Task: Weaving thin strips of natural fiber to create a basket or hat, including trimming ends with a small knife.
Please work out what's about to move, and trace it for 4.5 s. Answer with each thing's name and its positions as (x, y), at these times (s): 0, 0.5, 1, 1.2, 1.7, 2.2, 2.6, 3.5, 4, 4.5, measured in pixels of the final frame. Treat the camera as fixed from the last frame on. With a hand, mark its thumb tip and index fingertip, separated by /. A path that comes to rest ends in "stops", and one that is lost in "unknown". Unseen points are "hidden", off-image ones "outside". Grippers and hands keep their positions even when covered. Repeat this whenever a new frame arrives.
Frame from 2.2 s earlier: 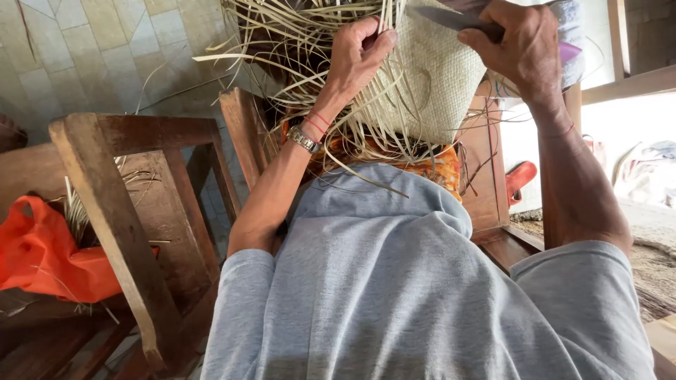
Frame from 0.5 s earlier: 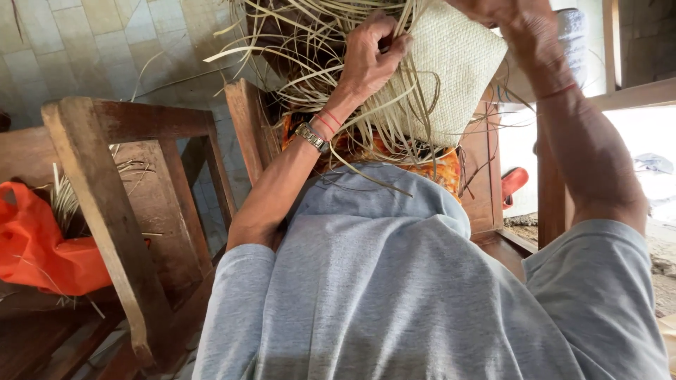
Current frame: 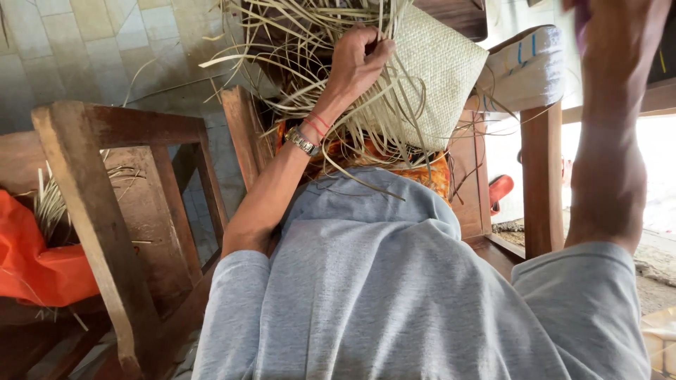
woven fiber basket with loose strips: (407, 72) (402, 79) (404, 76) (404, 74) (401, 69) (400, 64) (396, 62) (398, 56) stops
small knife with purple handle: (580, 13) (483, 117) (460, 158) (459, 154) (458, 146) stops
left hand: (388, 48)/(383, 58) (371, 52)/(367, 56) (370, 52)/(371, 56) (370, 52)/(370, 58) (371, 54)/(371, 60) (370, 51)/(371, 57) (371, 44)/(374, 53) (379, 49)/(379, 50) (376, 47)/(381, 49) (382, 52)/(387, 53)
right hand: outside/(554, 17) (480, 115)/(479, 124) (463, 154)/(467, 161) (458, 141)/(457, 153) (443, 128)/(448, 135) (477, 121)/(476, 124) (450, 40)/(448, 38) (399, 47)/(389, 42) (384, 28)/(389, 22) (387, 49)/(389, 46)

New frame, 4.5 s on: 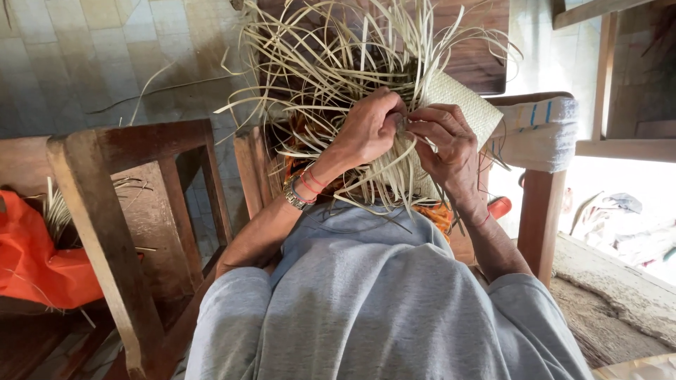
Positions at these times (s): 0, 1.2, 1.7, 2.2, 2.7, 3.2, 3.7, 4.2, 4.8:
woven fiber basket with loose strips: (414, 129) (428, 130) (420, 130) (427, 129) (431, 130) (424, 132) (425, 133) (425, 128) (419, 136)
left hand: (397, 116)/(402, 118) (404, 118)/(410, 119) (400, 109)/(402, 112) (409, 114)/(406, 122) (408, 121)/(413, 121) (406, 112)/(412, 115) (407, 113)/(407, 109) (406, 115)/(408, 107) (415, 116)/(409, 119)
right hand: (402, 130)/(405, 128) (466, 91)/(467, 100) (425, 102)/(425, 102) (428, 132)/(426, 130) (453, 102)/(457, 110) (434, 114)/(437, 108) (436, 125)/(431, 137) (469, 85)/(462, 102) (431, 127)/(426, 134)

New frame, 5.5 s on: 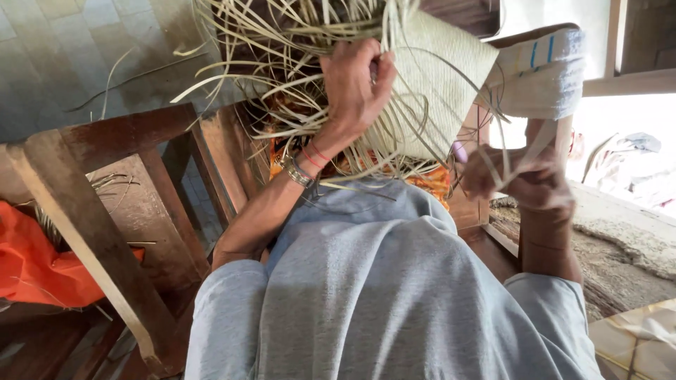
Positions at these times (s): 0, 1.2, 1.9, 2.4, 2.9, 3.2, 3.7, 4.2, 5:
woven fiber basket with loose strips: (407, 84) (407, 88) (399, 87) (397, 89) (400, 89) (399, 87) (396, 92) (394, 87) (393, 94)
small knife with purple handle: (458, 151) (458, 151) (504, 141) (540, 134) outside (508, 112) (449, 75) (449, 65) (392, 47)
left hand: (390, 56)/(381, 71) (387, 60)/(375, 76) (388, 70)/(378, 75) (380, 61)/(369, 76) (389, 60)/(378, 72) (387, 61)/(379, 78) (386, 61)/(382, 69) (387, 62)/(380, 71) (392, 68)/(386, 80)
right hand: (513, 189)/(497, 188) (468, 132)/(462, 137) (468, 137)/(471, 129) (546, 143)/(554, 132) outside (505, 121)/(506, 107) (444, 69)/(463, 83) (445, 62)/(464, 76) (378, 51)/(401, 62)

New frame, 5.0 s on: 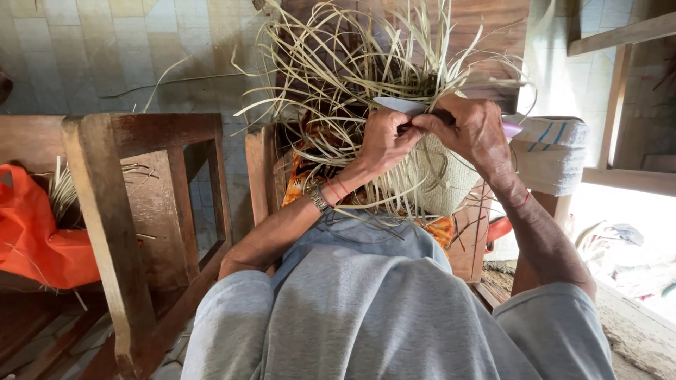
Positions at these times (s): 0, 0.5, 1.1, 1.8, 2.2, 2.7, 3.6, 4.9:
small knife with purple handle: (438, 112) (449, 110) (499, 54) (549, 69) (567, 75) (500, 138) (456, 116) (606, 67)
left hand: (427, 126)/(419, 135) (436, 127)/(433, 127) (438, 124)/(422, 130) (421, 123)/(408, 130) (425, 116)/(415, 128) (434, 126)/(429, 128) (439, 131)/(432, 132) (428, 121)/(426, 131)
right hand: (420, 111)/(437, 123) (430, 114)/(449, 119) (481, 66)/(512, 81) unknown

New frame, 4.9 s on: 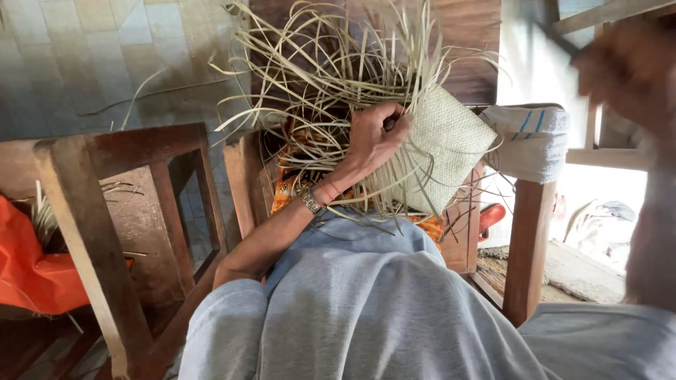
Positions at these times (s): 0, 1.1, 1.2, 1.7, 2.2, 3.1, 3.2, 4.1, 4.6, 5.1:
small knife with purple handle: (576, 51) (459, 70) (463, 73) (443, 64) stops
left hand: (406, 117)/(405, 126) (415, 127)/(395, 149) (419, 129)/(406, 143) (421, 128)/(415, 120) (411, 128)/(416, 124) (397, 130)/(391, 127) (400, 134)/(393, 131) (412, 125)/(410, 117) (405, 116)/(402, 123) (409, 115)/(400, 129)
right hand: (557, 89)/(560, 97) (428, 50)/(432, 17) (428, 43)/(428, 26) (453, 105)/(455, 109) (415, 126)/(419, 117) (408, 137)/(416, 132) (408, 142)/(416, 139) (418, 121)/(419, 116) (468, 151)/(470, 145) (618, 124)/(592, 109)

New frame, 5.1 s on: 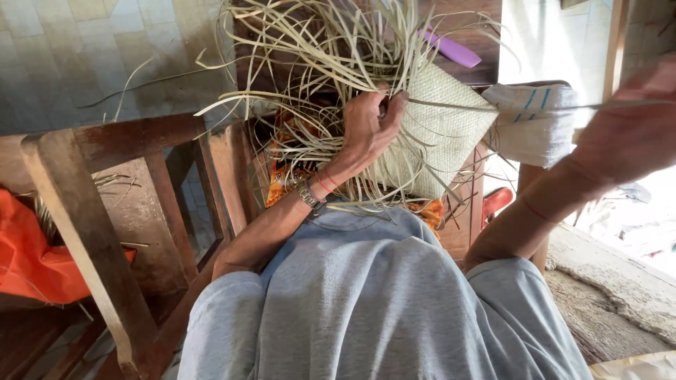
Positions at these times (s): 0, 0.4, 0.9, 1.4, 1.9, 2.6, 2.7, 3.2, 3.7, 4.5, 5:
woven fiber basket with loose strips: (417, 125) (417, 126) (414, 127) (416, 121) (420, 121) (408, 119) (408, 118) (405, 119) (408, 120) (412, 110) (407, 90)
left hand: (403, 96)/(395, 111) (404, 97)/(405, 114) (417, 106)/(408, 130) (420, 114)/(401, 135) (405, 117)/(392, 102) (374, 118)/(374, 119) (370, 119)/(371, 123) (382, 101)/(382, 103) (381, 120)/(393, 105) (382, 116)/(390, 111) (381, 105)/(387, 106)
right hand: (630, 101)/(602, 84) (407, 120)/(420, 102) (409, 126)/(411, 129) (367, 171)/(369, 167) (347, 173)/(347, 167) (408, 131)/(397, 127) (404, 120)/(395, 115) (388, 109)/(390, 92) (391, 126)/(398, 120) (397, 138)/(403, 133) (393, 122)/(390, 132)

